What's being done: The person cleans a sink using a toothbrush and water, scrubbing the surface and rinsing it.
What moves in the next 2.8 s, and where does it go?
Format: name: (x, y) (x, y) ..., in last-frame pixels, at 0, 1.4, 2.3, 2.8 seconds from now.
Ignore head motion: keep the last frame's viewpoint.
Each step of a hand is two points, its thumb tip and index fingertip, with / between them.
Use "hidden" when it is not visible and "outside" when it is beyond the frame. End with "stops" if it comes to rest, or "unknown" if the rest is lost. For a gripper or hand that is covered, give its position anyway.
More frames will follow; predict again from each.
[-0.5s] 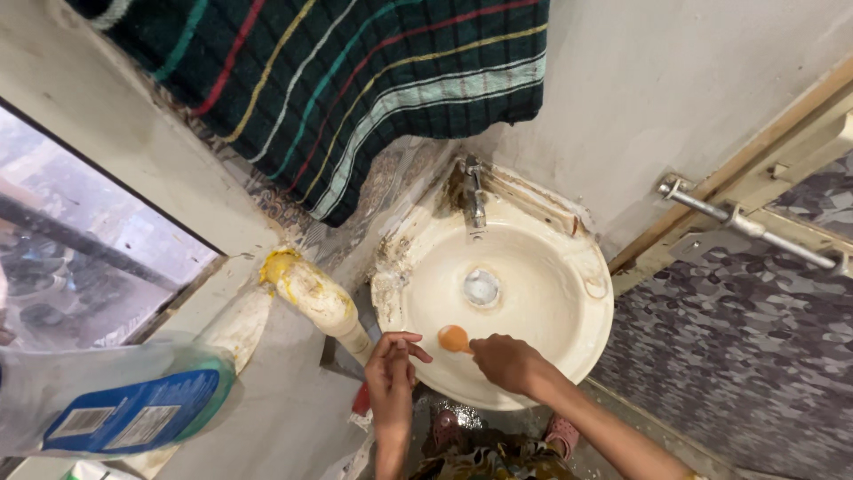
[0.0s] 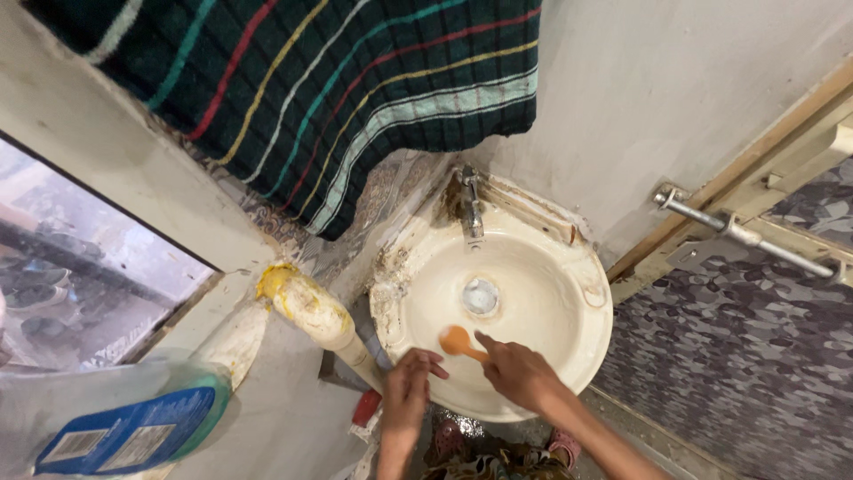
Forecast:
orange scrub brush: (458, 343) (528, 296) (493, 273) (505, 287)
left hand: (425, 358)/(441, 362) (526, 338)/(522, 312) (498, 314)/(498, 292) (497, 313)/(495, 304)
right hand: (490, 369)/(485, 343) (588, 376)/(612, 326) (580, 348)/(603, 301) (586, 348)/(606, 305)

